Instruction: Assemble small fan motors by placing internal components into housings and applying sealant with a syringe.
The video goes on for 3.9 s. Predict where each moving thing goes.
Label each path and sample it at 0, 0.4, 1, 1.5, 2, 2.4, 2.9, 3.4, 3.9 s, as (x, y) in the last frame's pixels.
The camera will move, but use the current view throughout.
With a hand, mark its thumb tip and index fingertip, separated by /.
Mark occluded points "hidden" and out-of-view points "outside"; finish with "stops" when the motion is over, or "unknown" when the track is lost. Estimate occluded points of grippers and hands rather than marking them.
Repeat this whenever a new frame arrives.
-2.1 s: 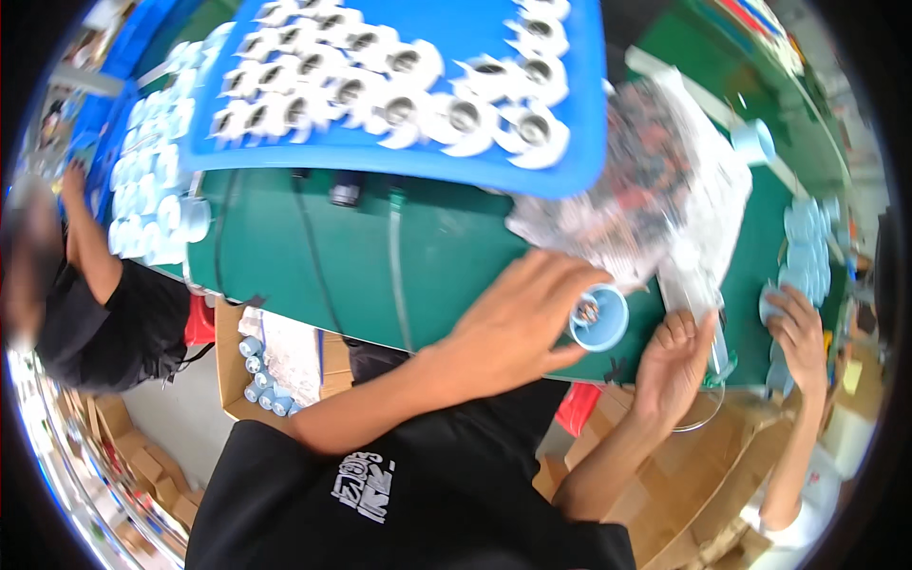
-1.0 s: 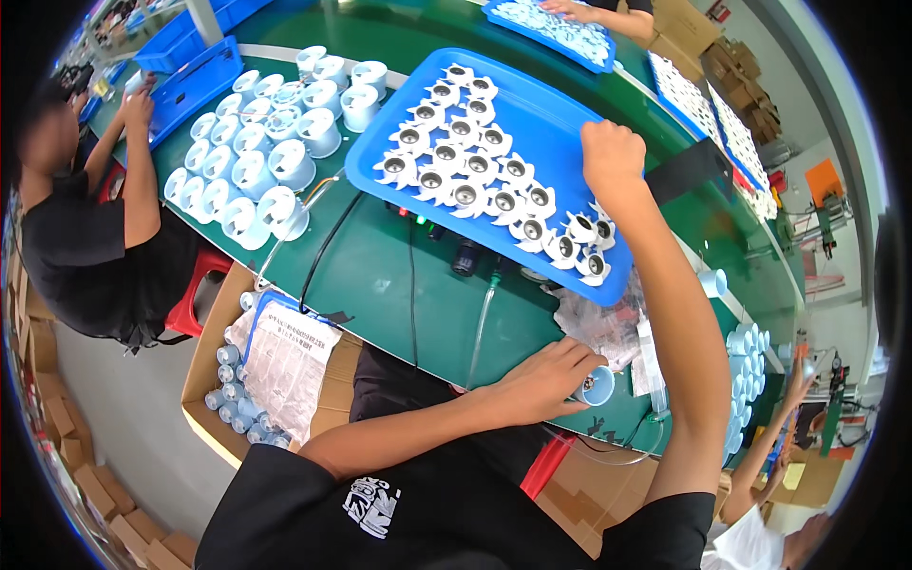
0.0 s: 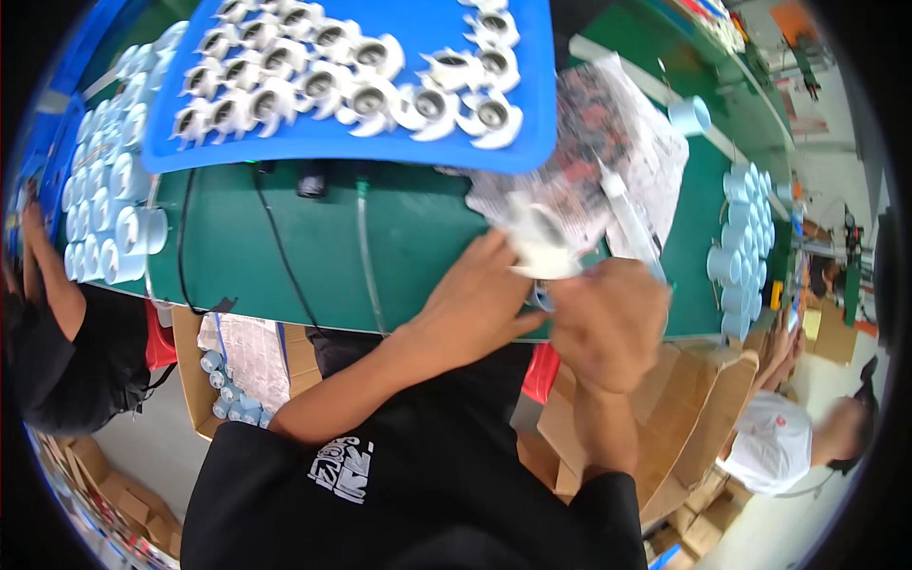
light blue fan housing: (546, 294) (562, 288) (561, 286) (569, 294) (98, 43) hidden hidden hidden hidden
white fan impeller: (540, 242) (563, 290) (559, 283) (570, 290) hidden hidden hidden hidden hidden
light blue fan housing: (724, 265) (724, 265) (724, 265) (724, 265) (724, 265) (724, 265) (723, 261) (626, 224) (670, 298)
clear sealant syringe with hose: (631, 225) (631, 225) (631, 225) (631, 225) (631, 225) (631, 225) (631, 225) (631, 225) (608, 212)
left hand: (539, 308)/(548, 257) (541, 311)/(567, 251) (540, 310)/(569, 248) (567, 329)/(579, 283) unknown
right hand: (558, 283)/(560, 286) (593, 292)/(588, 291) (634, 284)/(620, 320) (649, 272)/(616, 304) (622, 270)/(596, 299) (637, 269)/(612, 284) (721, 271)/(723, 270) (663, 314)/(662, 289) (655, 293)/(652, 264)

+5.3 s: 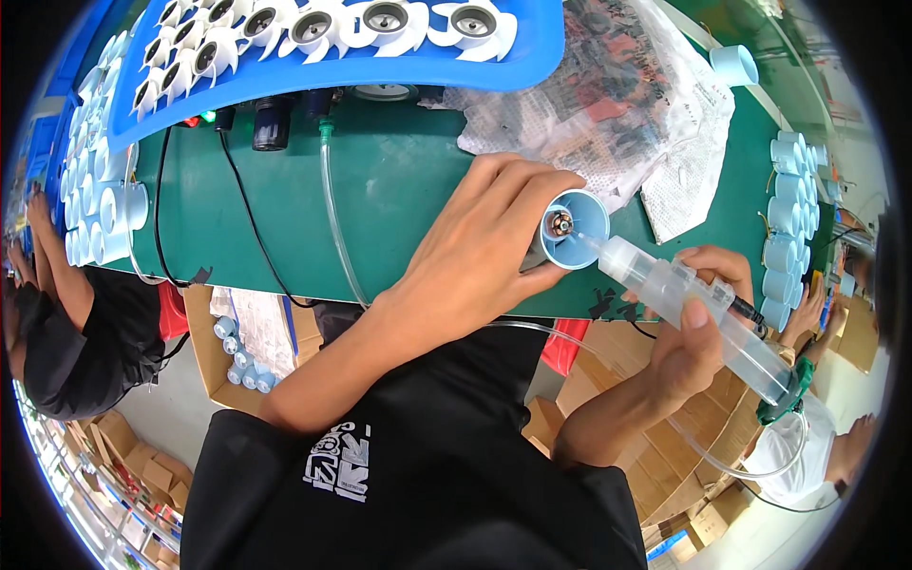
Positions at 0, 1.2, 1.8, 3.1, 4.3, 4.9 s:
white fan impeller: outside outside outside outside (575, 234) (568, 234)
clear sealant syringe with hose: (694, 316) (694, 315) (722, 245) hidden (660, 167) (660, 167)
left hand: (553, 260)/(579, 188) (553, 263)/(579, 188) (555, 263)/(572, 184) (573, 271)/(584, 194) (550, 267)/(579, 191) (551, 265)/(580, 194)
right hand: (693, 307)/(697, 253) (699, 308)/(693, 256) (746, 262)/(727, 243) (483, 15)/outside (600, 241)/(611, 230) (592, 245)/(589, 265)

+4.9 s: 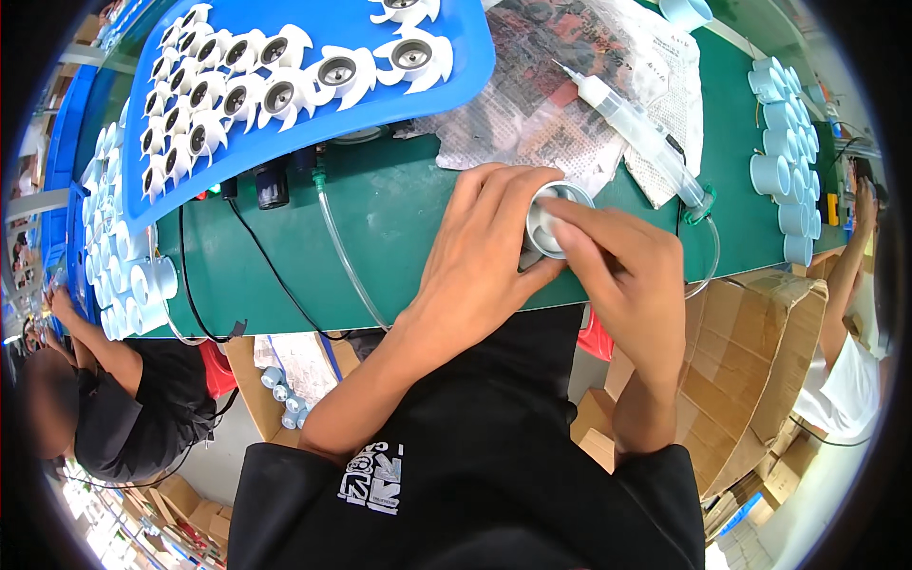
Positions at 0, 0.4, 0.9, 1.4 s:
light blue fan housing: (559, 219) (576, 222) (562, 224) (288, 395)
white fan impeller: (553, 221) (579, 220) (577, 210) hidden
left hand: (551, 254)/(558, 180) (576, 252)/(564, 178) (585, 276)/(563, 210) (304, 390)/(269, 392)
right hand: (580, 225)/(583, 245) (676, 211)/(646, 248) (675, 167)/(640, 191) (673, 167)/(643, 214)

